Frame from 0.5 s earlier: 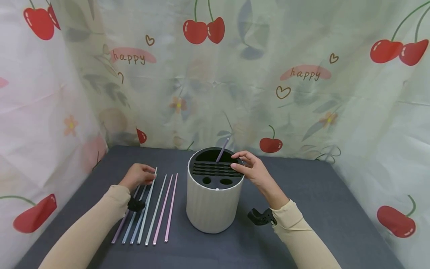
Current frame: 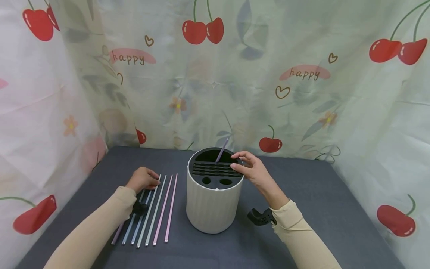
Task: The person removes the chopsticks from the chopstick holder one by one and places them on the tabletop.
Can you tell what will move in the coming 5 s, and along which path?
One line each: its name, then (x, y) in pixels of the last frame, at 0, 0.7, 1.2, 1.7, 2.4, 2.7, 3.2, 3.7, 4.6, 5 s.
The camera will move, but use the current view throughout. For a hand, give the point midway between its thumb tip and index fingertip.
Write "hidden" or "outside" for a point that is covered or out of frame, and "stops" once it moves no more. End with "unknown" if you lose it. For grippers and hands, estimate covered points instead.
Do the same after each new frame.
purple chopstick: (220, 156) (220, 156) (220, 156) (220, 156) (220, 156) (221, 155) (204, 137) (139, 114) (109, 210) (111, 216)
left hand: (161, 179) (162, 180) (165, 167) (195, 131) (226, 148) (225, 148) (205, 116) (133, 81) (130, 178) (133, 185)

